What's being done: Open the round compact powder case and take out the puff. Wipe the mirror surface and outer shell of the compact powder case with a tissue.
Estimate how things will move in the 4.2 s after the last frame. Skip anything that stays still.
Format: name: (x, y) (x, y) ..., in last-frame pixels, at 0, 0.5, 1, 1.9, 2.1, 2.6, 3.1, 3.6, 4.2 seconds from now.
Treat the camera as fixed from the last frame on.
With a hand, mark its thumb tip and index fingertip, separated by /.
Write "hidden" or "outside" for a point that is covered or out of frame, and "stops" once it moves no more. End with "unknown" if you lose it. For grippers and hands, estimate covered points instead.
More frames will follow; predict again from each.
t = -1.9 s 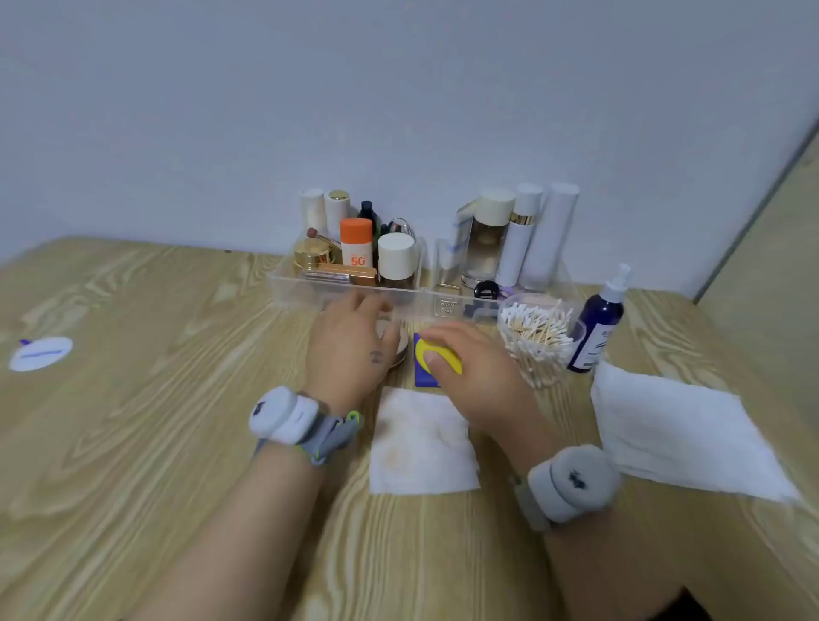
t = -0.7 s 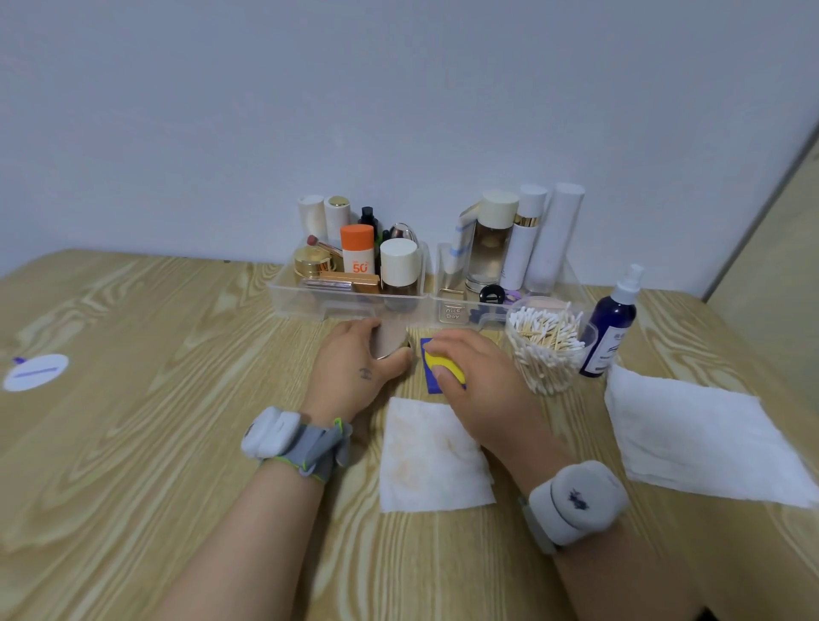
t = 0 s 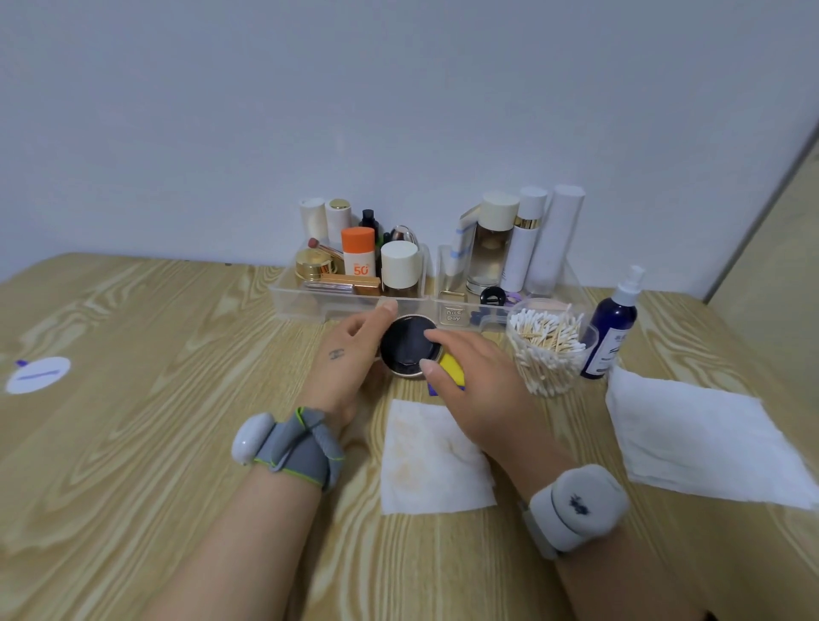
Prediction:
round mirrored powder compact: (398, 343) (398, 336) (405, 349) (361, 325) (363, 327) (359, 327) (361, 326) (362, 322) (369, 321)
round beige and black powder puff: (409, 346) (427, 337) (430, 359) (456, 347) (457, 348) (458, 346) (458, 346) hidden hidden
stained white tissue: (435, 458) (435, 458) (435, 458) (435, 458) (435, 458) (435, 458) (433, 458) (419, 394) (434, 347)
left hand: (396, 304)/(397, 337) (348, 278)/(380, 292) (384, 287)/(409, 305) (310, 280)/(340, 284) (310, 281)/(339, 288) (306, 279)/(329, 284) (311, 277)/(334, 282) (315, 276)/(341, 280) (329, 265)/(356, 279)
right hand: (428, 361)/(426, 331) (436, 352)/(442, 329) (435, 359)/(439, 333) (474, 358)/(467, 352) (482, 369)/(468, 363) (405, 415)/(400, 385) (415, 403)/(423, 405) (414, 359)/(428, 337) (432, 329)/(434, 318)

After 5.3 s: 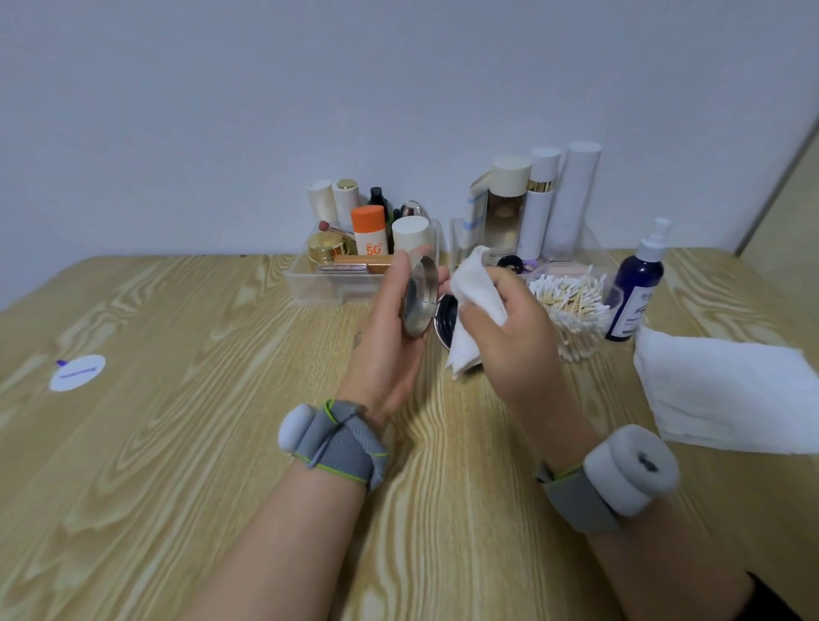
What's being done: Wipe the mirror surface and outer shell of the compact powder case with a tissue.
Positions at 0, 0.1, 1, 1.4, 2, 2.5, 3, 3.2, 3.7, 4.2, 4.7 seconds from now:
round mirrored powder compact: (433, 306) (436, 309) (428, 323) (421, 321) (433, 322) (433, 324) (427, 332) (423, 334) (427, 333) (445, 335) (438, 349)
stained white tissue: (472, 307) (472, 308) (442, 295) (425, 312) (449, 290) (449, 288) (430, 303) (423, 314) (430, 303) (458, 291) (440, 297)
left hand: (405, 260)/(453, 263) (413, 264)/(454, 260) (407, 272)/(451, 274) (390, 268)/(435, 264) (402, 270)/(458, 272) (404, 271)/(457, 279) (393, 271)/(448, 279) (389, 269)/(446, 279) (413, 280)/(445, 276) (415, 269)/(464, 279) (418, 269)/(462, 284)
right hand: (467, 304)/(458, 284) (462, 306)/(448, 283) (433, 310)/(422, 276) (422, 328)/(406, 298) (443, 304)/(434, 277) (447, 305)/(435, 270) (435, 322)/(409, 290) (433, 332)/(401, 308) (436, 325)/(411, 289) (455, 310)/(441, 275) (436, 311)/(419, 282)

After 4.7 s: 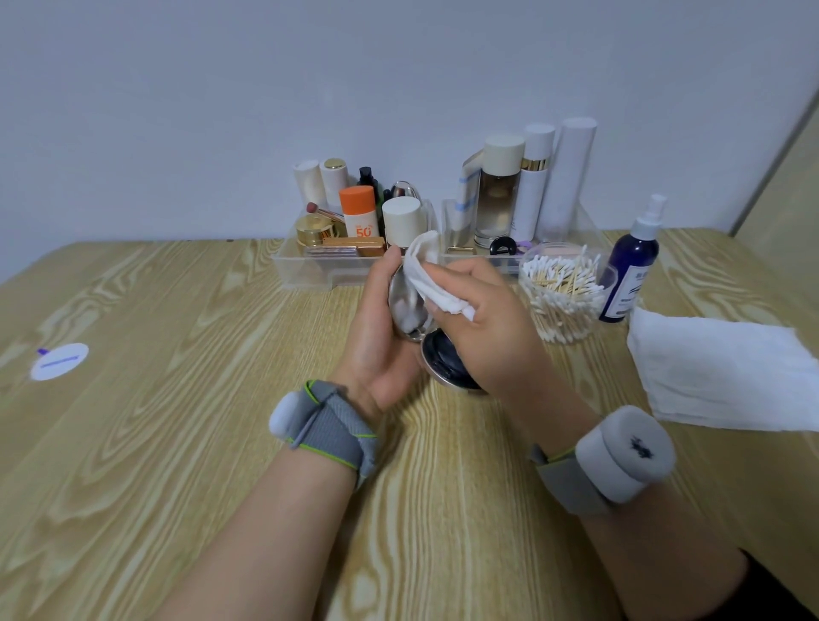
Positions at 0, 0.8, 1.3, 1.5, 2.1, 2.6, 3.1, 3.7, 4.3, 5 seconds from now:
round mirrored powder compact: (430, 332) (430, 342) (427, 346) (426, 346) (419, 358) (420, 356) (412, 356) (411, 349) stops
stained white tissue: (431, 278) (416, 303) (411, 306) (412, 317) (408, 323) (413, 311) (405, 335) (417, 298) (419, 292) (418, 291)
left hand: (409, 249)/(454, 265) (396, 256)/(448, 272) (387, 261)/(442, 282) (386, 260)/(442, 275) (397, 255)/(442, 302) (393, 253)/(468, 307) (400, 256)/(455, 300) (389, 252)/(454, 291) (379, 249)/(455, 290) (377, 247)/(448, 284)
right hand: (427, 292)/(410, 263) (418, 316)/(395, 297) (426, 324)/(391, 300) (428, 326)/(393, 313) (428, 331)/(388, 323) (426, 322)/(391, 307) (424, 336)/(384, 340) (441, 320)/(399, 289) (441, 320)/(401, 283) (444, 319)/(403, 279)

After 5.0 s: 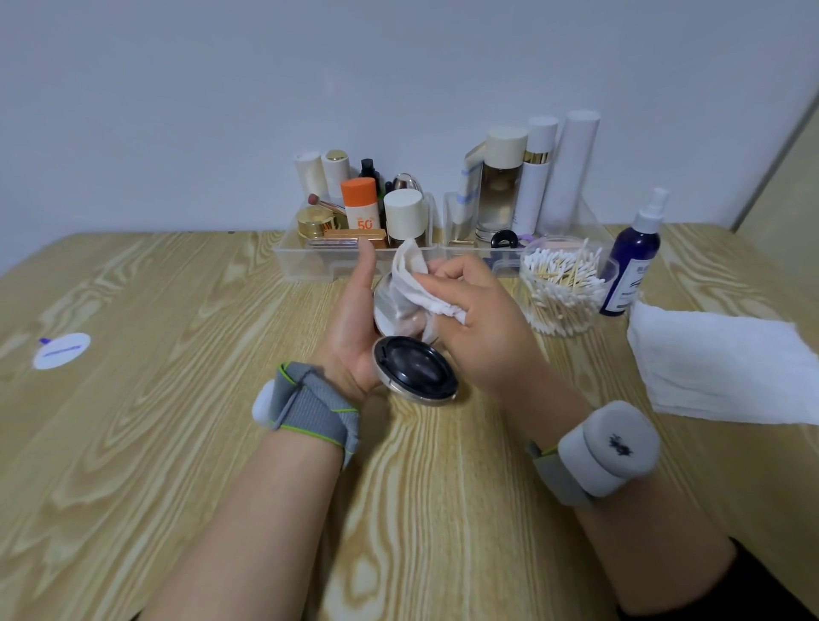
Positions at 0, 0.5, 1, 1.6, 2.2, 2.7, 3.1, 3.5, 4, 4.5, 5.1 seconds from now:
round mirrored powder compact: (409, 339) (410, 339) (416, 331) (415, 324) (416, 326) (426, 335) (423, 342) (415, 340) (406, 327) stops
stained white tissue: (420, 283) (398, 308) (421, 277) (433, 290) (436, 276) (422, 280) (414, 297) (409, 321) (423, 278) (453, 275) (437, 288)
left hand: (379, 238)/(450, 276) (368, 238)/(451, 283) (384, 232)/(453, 265) (365, 228)/(421, 241) (368, 224)/(433, 254) (373, 233)/(444, 262) (379, 231)/(453, 280) (374, 225)/(430, 272) (361, 222)/(434, 256) (357, 220)/(416, 252) (366, 234)/(435, 259)
right hand: (445, 311)/(404, 270) (427, 321)/(383, 297) (442, 309)/(409, 257) (439, 315)/(447, 333) (437, 297)/(418, 272) (436, 301)/(404, 269) (433, 309)/(394, 289) (427, 322)/(392, 322) (458, 304)/(416, 275) (454, 272)/(446, 242) (457, 279)/(446, 264)

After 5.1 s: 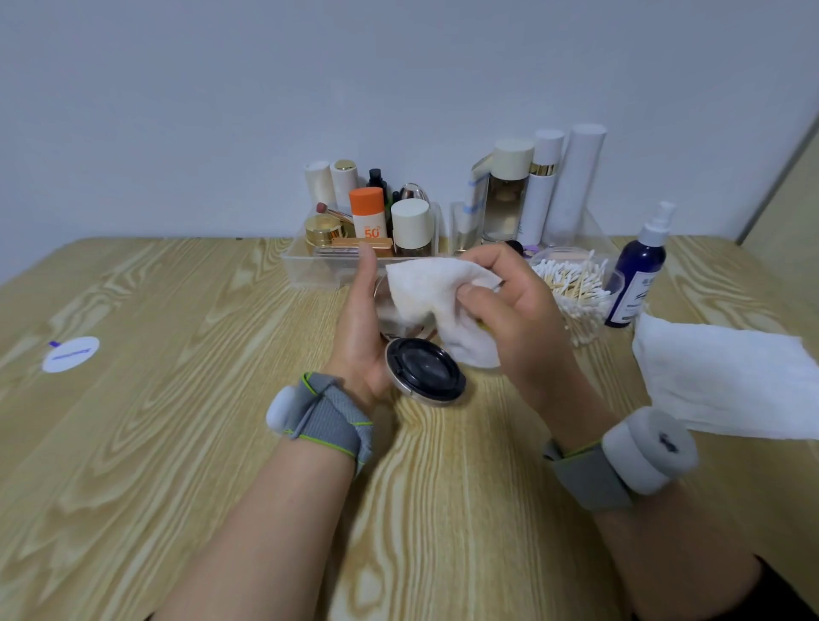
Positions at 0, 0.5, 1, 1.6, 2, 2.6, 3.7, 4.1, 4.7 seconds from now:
round mirrored powder compact: (416, 338) (421, 351) (433, 337) (437, 341) (436, 338) (429, 336) (424, 333) (428, 338) (424, 342)
stained white tissue: (444, 298) (447, 308) (447, 285) (437, 283) (435, 274) (443, 280) (439, 282) (438, 276) (408, 306)
left hand: (374, 243)/(441, 268) (386, 241)/(444, 263) (383, 243)/(452, 285) (375, 228)/(449, 276) (397, 242)/(449, 262) (374, 238)/(438, 268) (391, 255)/(429, 252) (406, 264)/(431, 271) (402, 273)/(448, 269)
right hand: (464, 289)/(453, 275) (473, 281)/(462, 268) (434, 301)/(435, 280) (440, 295)/(422, 268) (438, 292)/(418, 262) (442, 293)/(428, 274) (437, 296)/(426, 274) (436, 296)/(427, 267) (425, 321)/(391, 307)

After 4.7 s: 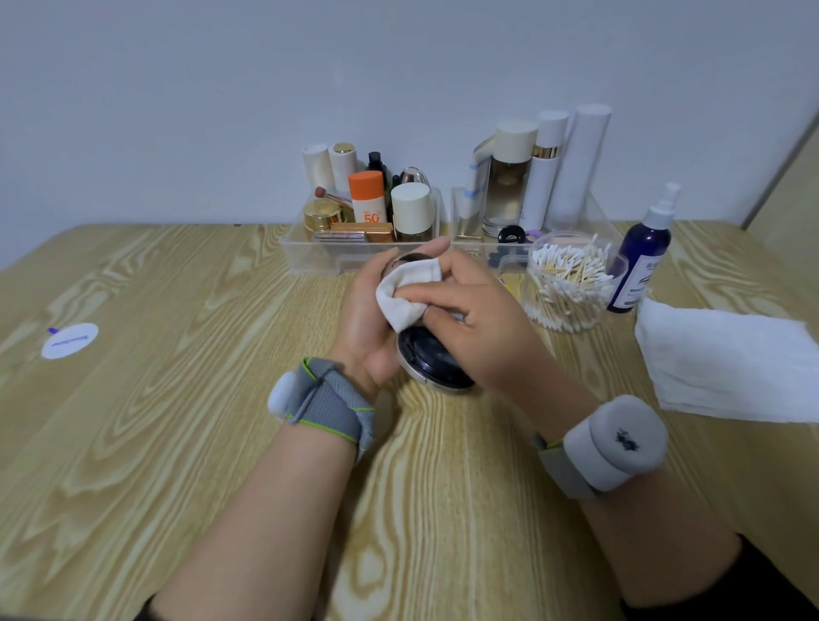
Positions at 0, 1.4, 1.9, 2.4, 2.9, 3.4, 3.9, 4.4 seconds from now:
stained white tissue: (408, 291) (435, 262) (418, 274) (414, 298) (420, 298) (430, 289) (435, 277) (438, 265)
left hand: (403, 258)/(450, 253) (401, 241)/(447, 262) (402, 242)/(459, 265) (397, 223)/(459, 248) (415, 236)/(451, 242) (413, 233)/(449, 237) (400, 227)/(446, 239) (385, 219)/(444, 238)
right hand: (426, 305)/(391, 291) (441, 280)/(425, 248) (446, 295)/(405, 267) (440, 310)/(393, 305) (445, 313)/(408, 305) (457, 304)/(424, 301) (464, 297)/(427, 282) (461, 288)/(432, 263)

